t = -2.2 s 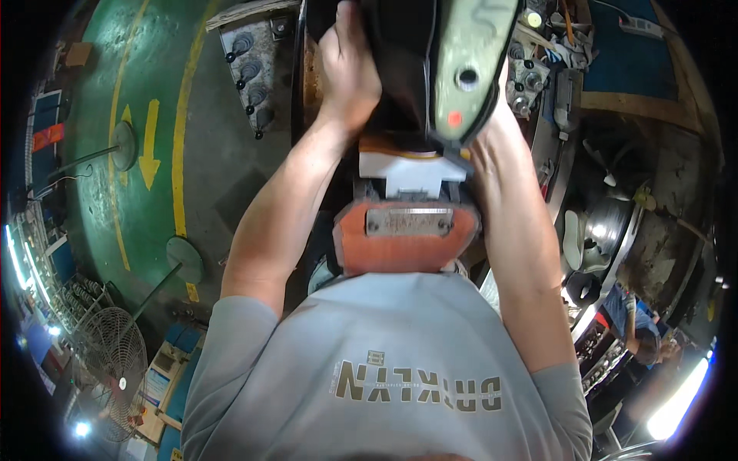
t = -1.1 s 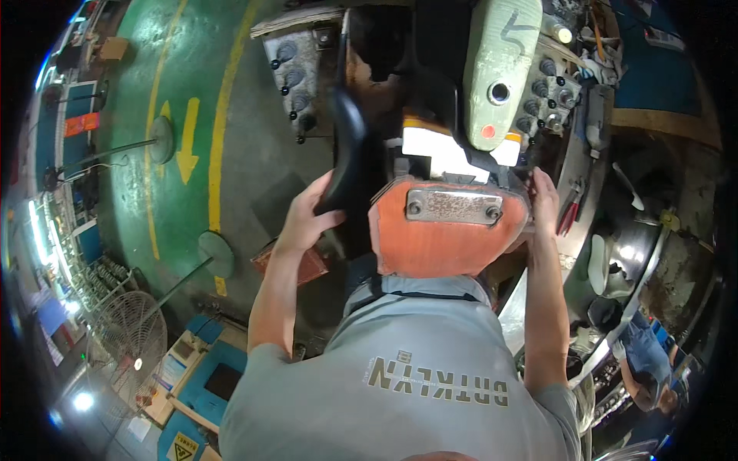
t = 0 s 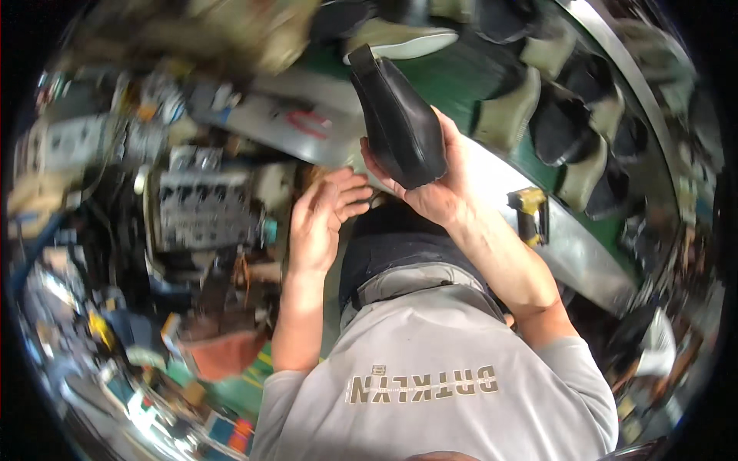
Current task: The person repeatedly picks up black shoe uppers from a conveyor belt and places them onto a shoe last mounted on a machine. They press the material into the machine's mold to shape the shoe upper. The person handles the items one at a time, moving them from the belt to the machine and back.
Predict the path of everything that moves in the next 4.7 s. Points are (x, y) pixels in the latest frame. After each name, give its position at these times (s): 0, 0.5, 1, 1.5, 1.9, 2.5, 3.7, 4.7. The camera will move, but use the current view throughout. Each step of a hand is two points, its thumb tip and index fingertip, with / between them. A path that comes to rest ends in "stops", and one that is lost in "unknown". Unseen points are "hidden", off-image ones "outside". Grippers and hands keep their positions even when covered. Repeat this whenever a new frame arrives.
black ankle boot on a last with white insole: (398, 121) (609, 190) (621, 228) (635, 227) stops
black leather shoe upper: (608, 190) (608, 190) (608, 190) (605, 181) (657, 124) (596, 184) (500, 140) (532, 167)
olive green shoe last: (582, 175) (582, 175) (582, 175) (582, 175) (582, 175) (582, 175) (571, 192) hidden
left hand: (326, 183)/(346, 170) (461, 166)/(462, 167) (520, 173)/(514, 174) (555, 172)/(548, 173) (635, 140)/(631, 145) (550, 147)/(563, 152) (502, 124)/(503, 121) (471, 159)/(482, 147)
right hand: (432, 112)/(389, 116) (606, 203)/(588, 193) (612, 254)/(607, 242) (628, 188)/(618, 177) (659, 161)/(653, 133) (617, 221)/(600, 190) (600, 151)/(606, 154) (600, 155)/(586, 142)

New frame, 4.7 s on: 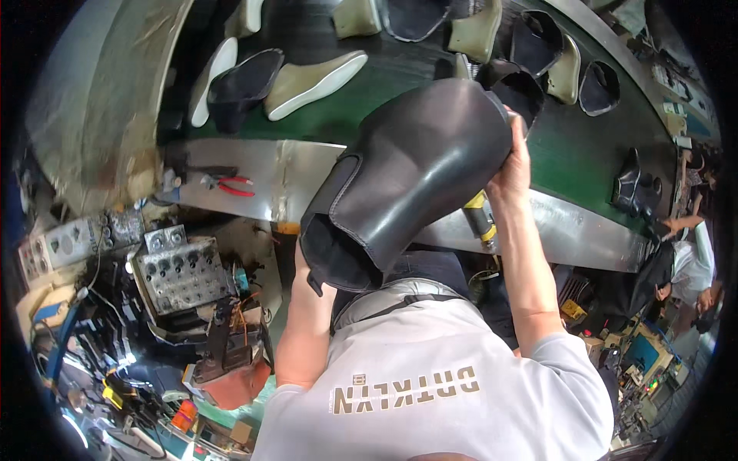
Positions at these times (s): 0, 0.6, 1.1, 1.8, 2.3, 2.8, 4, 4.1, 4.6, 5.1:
black leather shoe upper: (404, 179) (294, 253) (318, 258) (244, 303) (213, 376) (216, 415) (151, 349) (150, 350) (154, 342) (154, 340)
olive green shoe last: hidden hidden (318, 350) (280, 382) hidden hidden (184, 350) (182, 350) (189, 338) (191, 338)
left hand: (319, 201)/(341, 178) (253, 294)/(258, 274) (269, 286)/(283, 272) (215, 328)/(229, 331) (205, 403)/(209, 401) (210, 431)/(207, 421) (151, 381)/(149, 372) (149, 383)/(147, 371) (153, 375)/(151, 363) (155, 375)/(159, 370)
right hand: (521, 119)/(502, 108) (315, 190)/(310, 175) (261, 176)/(258, 168) (158, 268)/(161, 268) (140, 360)/(143, 359) (142, 369)/(140, 359) (130, 355)/(137, 358) (128, 358)/(134, 361) (133, 344)/(138, 348) (134, 343)/(139, 347)

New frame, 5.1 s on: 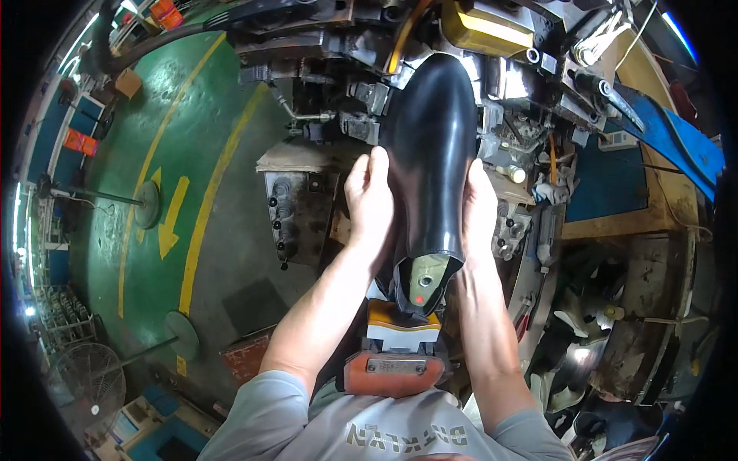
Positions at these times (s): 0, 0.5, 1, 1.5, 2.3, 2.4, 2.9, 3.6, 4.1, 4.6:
black ankle boot on a green last: hidden hidden hidden hidden hidden hidden hidden (355, 269) (314, 288) (365, 384)
black leather shoe upper: (427, 173) (433, 166) (442, 158) (435, 178) (407, 275) (404, 276) (406, 266) (423, 253) stops
olive green shoe last: (427, 279) (426, 271) (439, 284) (439, 287) (431, 307) (431, 308) (433, 301) (442, 285) stops
left hand: (376, 148)/(387, 172) (409, 171)/(410, 160) (395, 185)/(419, 180) (373, 202)/(409, 200) (383, 193)/(421, 190) (380, 199)/(419, 193) (418, 229)/(410, 205) (362, 284)/(344, 269) (313, 298)/(313, 290) (353, 380)/(356, 365)
right hand: (476, 165)/(459, 163) (475, 169)/(439, 162) (465, 201)/(431, 192) (456, 221)/(436, 213) (454, 199)/(433, 190) (453, 201)/(432, 194) (453, 193)/(441, 192) (490, 287)/(482, 293) (450, 349)/(444, 354) (462, 401)/(455, 401)

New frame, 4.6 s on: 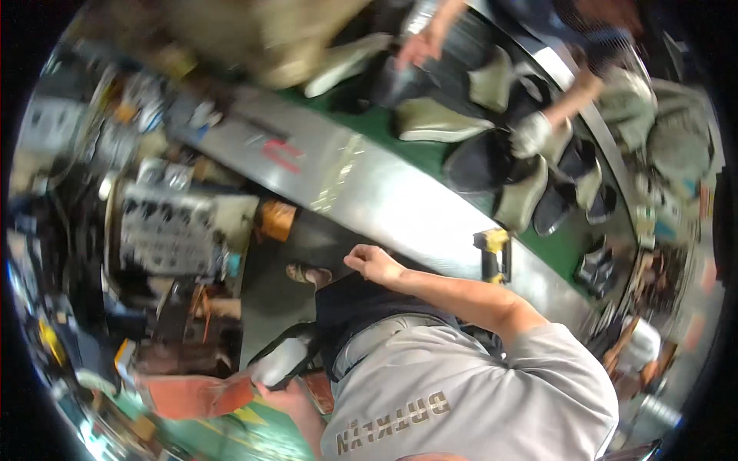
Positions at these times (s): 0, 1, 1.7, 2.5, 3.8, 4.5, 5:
black ankle boot on a green last: (283, 360) (595, 268) stops
black leather shoe upper: (602, 204) (602, 204) (619, 208) (565, 216) (441, 211) (450, 223) (346, 261)
olive green shoe last: (589, 187) (589, 187) (589, 187) (589, 187) (611, 237) (503, 280) (284, 320)
left hand: (254, 380)/(255, 364) (530, 200)/(523, 198) (559, 201)/(558, 197) (565, 232)/(556, 218) (446, 200)/(429, 201) (381, 234)/(390, 221) (309, 309)/(298, 277)
right hand: (346, 259)/(350, 263) (592, 246)/(594, 251) (629, 216)/(630, 214) (601, 185)/(601, 180) (626, 239)/(634, 240) (531, 201)/(515, 185) (423, 199)/(401, 199)

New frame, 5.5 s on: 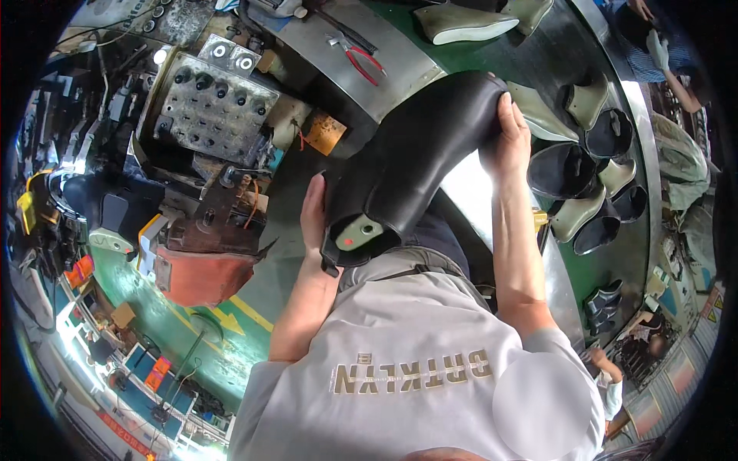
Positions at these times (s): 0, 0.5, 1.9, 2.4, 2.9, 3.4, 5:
black leather shoe upper: (409, 161) (387, 188) (80, 273) (70, 225) (68, 222) (78, 210) (81, 209)
olive green shoe last: (359, 233) (396, 306) (115, 332) (100, 252) (91, 242) (105, 237) (101, 243)
left hand: (321, 175)/(348, 166) (349, 202)/(355, 185) (100, 269)/(104, 256) (86, 218)/(96, 208) (83, 215)/(89, 197) (90, 206)/(100, 189) (113, 230)/(115, 211)
right hand: (506, 94)/(488, 80) (421, 78)/(396, 71) (114, 190)/(116, 173) (91, 167)/(94, 167) (84, 166)/(87, 172) (91, 151)/(93, 160) (123, 177)/(120, 190)

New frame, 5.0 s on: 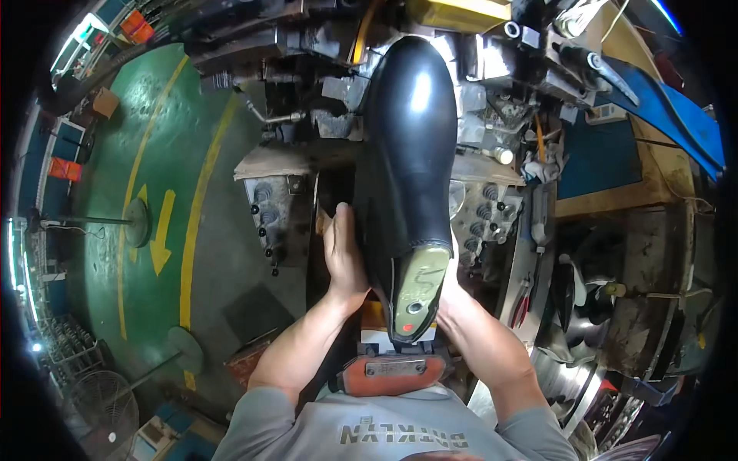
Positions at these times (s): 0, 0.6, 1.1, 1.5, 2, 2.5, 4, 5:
black leather shoe upper: hidden (350, 262) (296, 324) (375, 381) (538, 413) (540, 438) outside outside
olive green shoe last: hidden hidden hidden hidden (556, 392) hidden (538, 457) outside
black leather shoe upper: (409, 167) (397, 232) (397, 232) (397, 232) (397, 232) hidden hidden hidden
olive green shoe last: (420, 290) (423, 271) (423, 271) (423, 271) (423, 271) hidden hidden hidden
left hand: (338, 204)/(371, 201) (362, 275)/(334, 263) (271, 317)/(273, 303) (334, 367)/(344, 358) (546, 369)/(541, 366) (550, 438)/(551, 427) outside/(534, 460) outside
right hand: (427, 207)/(403, 201) (480, 274)/(472, 281) (457, 329)/(452, 326) (446, 397)/(454, 381) (546, 423)/(538, 408) (534, 447)/(541, 438) outside outside

